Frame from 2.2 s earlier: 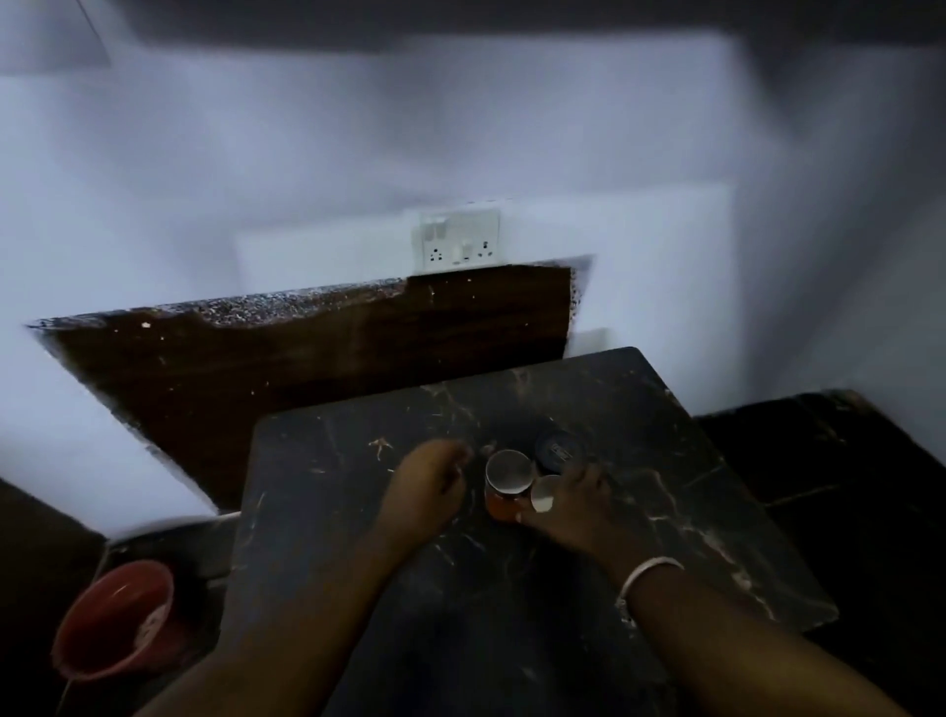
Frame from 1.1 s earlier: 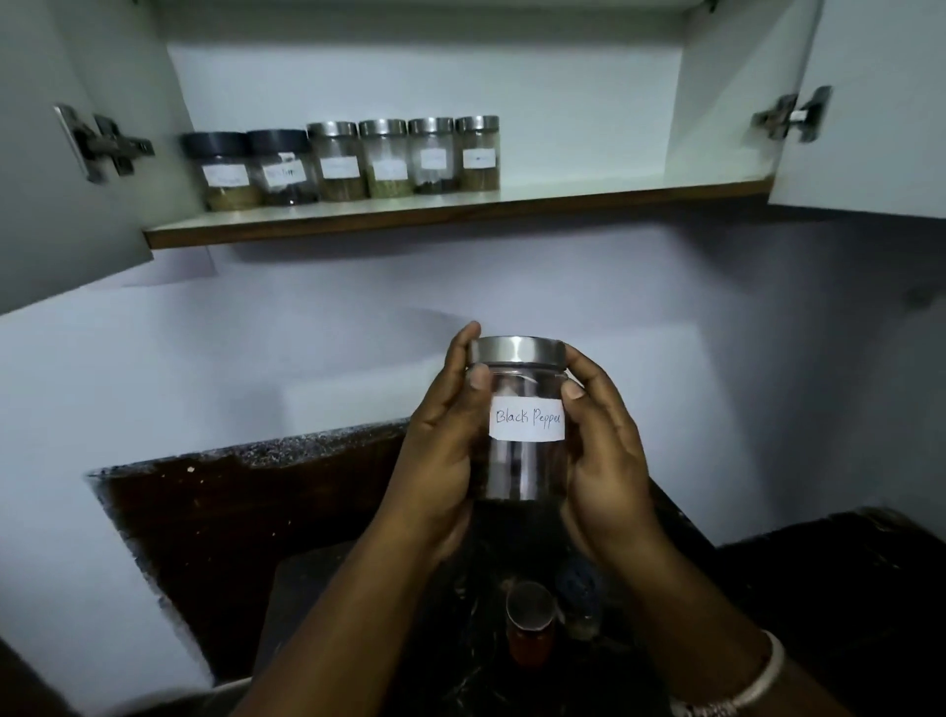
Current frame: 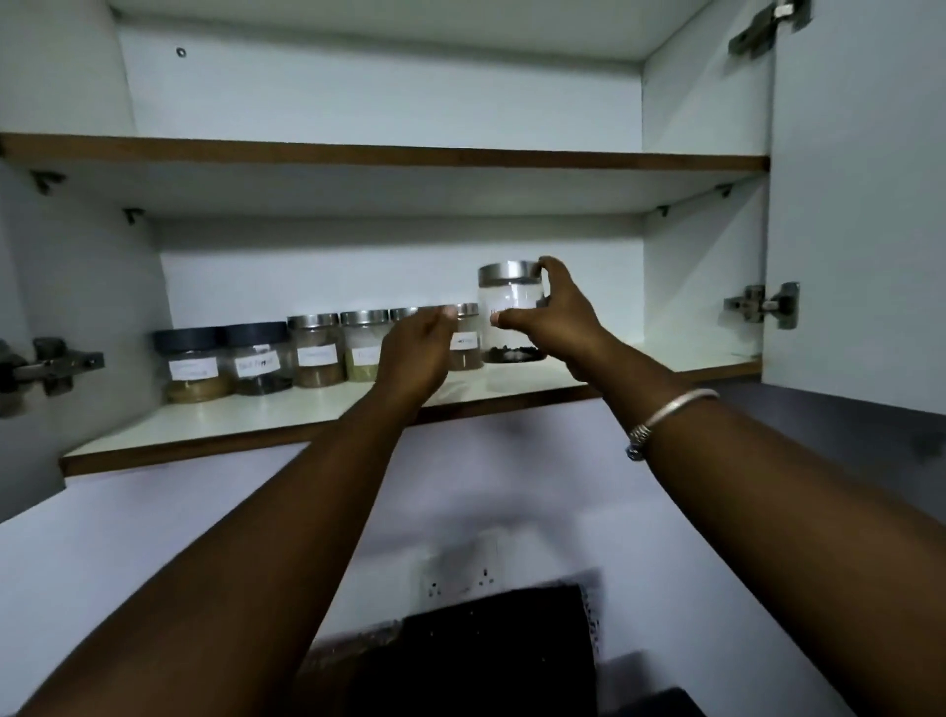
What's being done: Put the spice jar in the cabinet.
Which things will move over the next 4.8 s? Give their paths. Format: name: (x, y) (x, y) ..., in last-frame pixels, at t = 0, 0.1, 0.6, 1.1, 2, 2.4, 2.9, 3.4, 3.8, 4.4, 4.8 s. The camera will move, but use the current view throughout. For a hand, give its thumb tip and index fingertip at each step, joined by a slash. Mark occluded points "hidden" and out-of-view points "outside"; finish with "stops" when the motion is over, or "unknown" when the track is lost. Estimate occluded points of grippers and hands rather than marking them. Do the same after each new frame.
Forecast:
black pepper jar with steel lid: (511, 312) (510, 325) (504, 333) stops
red chilli powder jar with steel lid: hidden hidden hidden hidden outside outside outside (585, 580) (556, 310) (543, 331) (543, 331)
left hand: (452, 307)/(459, 315) (446, 338)/(452, 353) (444, 364)/(446, 365) (450, 360)/(454, 367) outside outside outside (582, 570)/(597, 495) (515, 314)/(524, 327) (491, 356)/(494, 352) (490, 356)/(492, 354)
right hand: (492, 316)/(534, 258) (495, 332)/(530, 269) (489, 339)/(518, 310) (485, 343)/(518, 306) outside outside outside/(598, 689) (584, 676)/(658, 474) (547, 333)/(591, 254) (542, 347)/(563, 294) (541, 352)/(556, 294)

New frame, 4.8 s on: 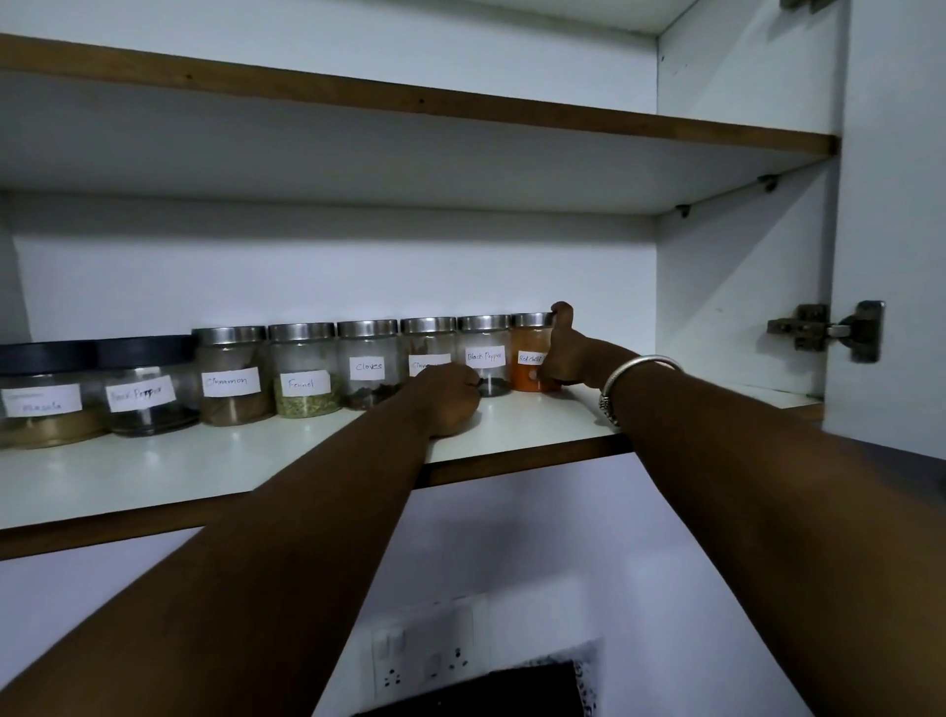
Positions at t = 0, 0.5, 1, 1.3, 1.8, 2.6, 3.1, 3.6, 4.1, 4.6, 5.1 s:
coriander powder jar with dark lid: outside outside outside outside outside hidden (810, 406) (610, 354) (584, 352) stops
left hand: (465, 386)/(469, 382) (463, 375)/(478, 373) outside outside outside outside (682, 359)/(677, 295) (538, 368)/(530, 362) (531, 384)/(530, 374) (540, 392)/(535, 376) (538, 392)/(533, 373)
right hand: (532, 380)/(552, 307) (589, 368)/(598, 301) outside outside outside unknown

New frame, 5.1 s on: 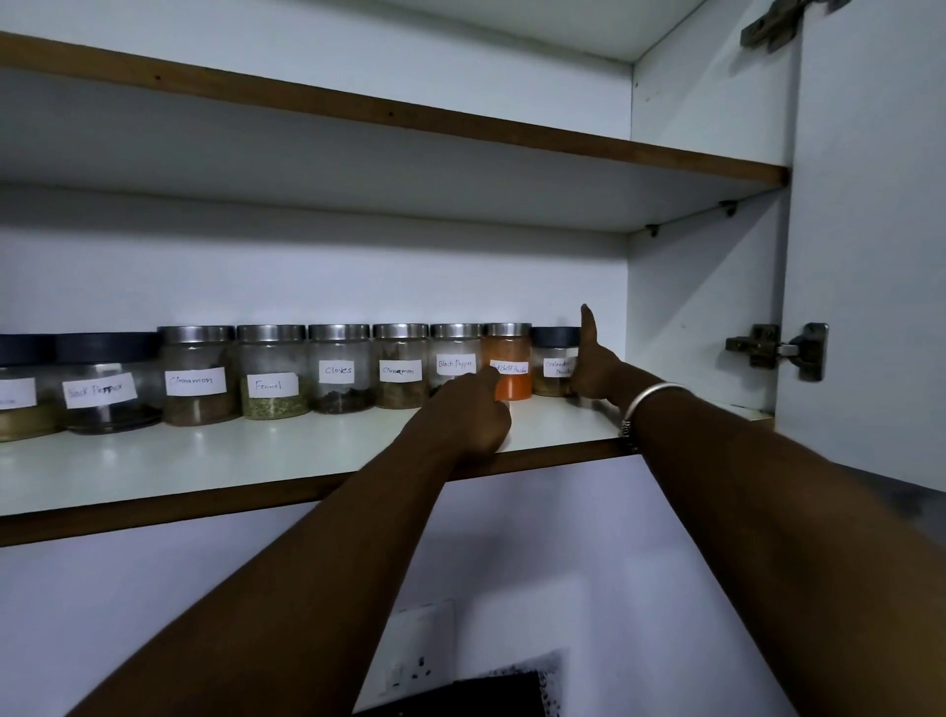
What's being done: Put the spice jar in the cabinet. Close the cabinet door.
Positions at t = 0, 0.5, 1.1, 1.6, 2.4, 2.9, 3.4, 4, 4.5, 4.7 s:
left hand: (504, 400)/(501, 381) (456, 387)/(448, 391) (260, 411)/(225, 359) unknown
right hand: (563, 393)/(585, 303) (444, 358)/(423, 298) (402, 398)/(418, 312) outside unknown

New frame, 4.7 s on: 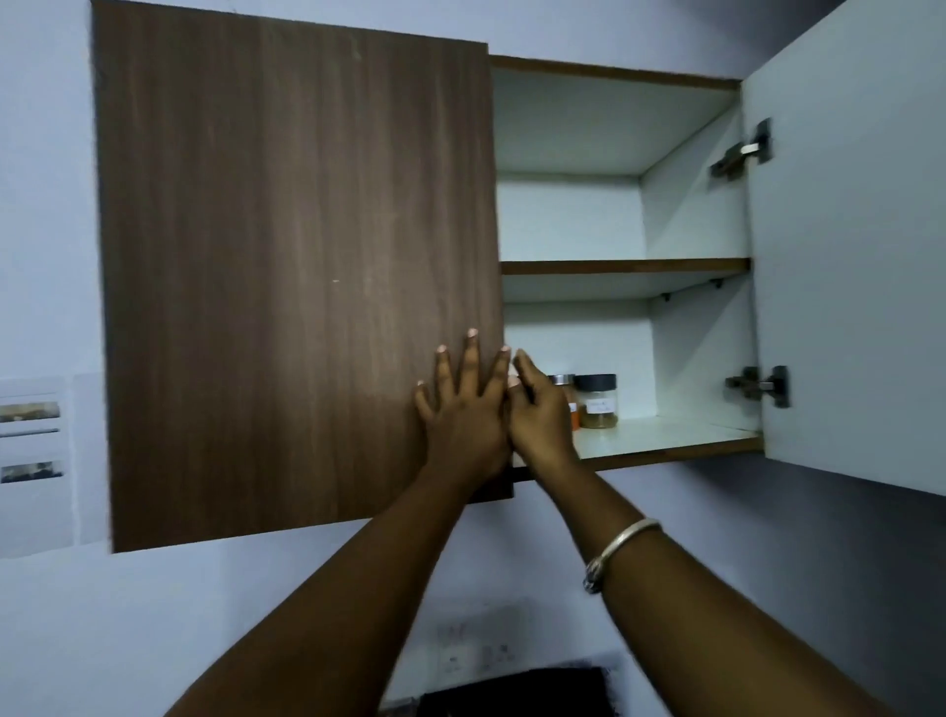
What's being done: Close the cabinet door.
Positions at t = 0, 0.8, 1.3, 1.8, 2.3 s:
wooden cabinet door with white inside: (854, 248) outside outside (656, 253) (619, 273)
left hand: (522, 411)/(500, 341) outside outside (597, 374)/(603, 334) (521, 405)/(503, 339)
right hand: (513, 377)/(517, 351) outside outside (594, 363)/(596, 347) (521, 420)/(535, 374)

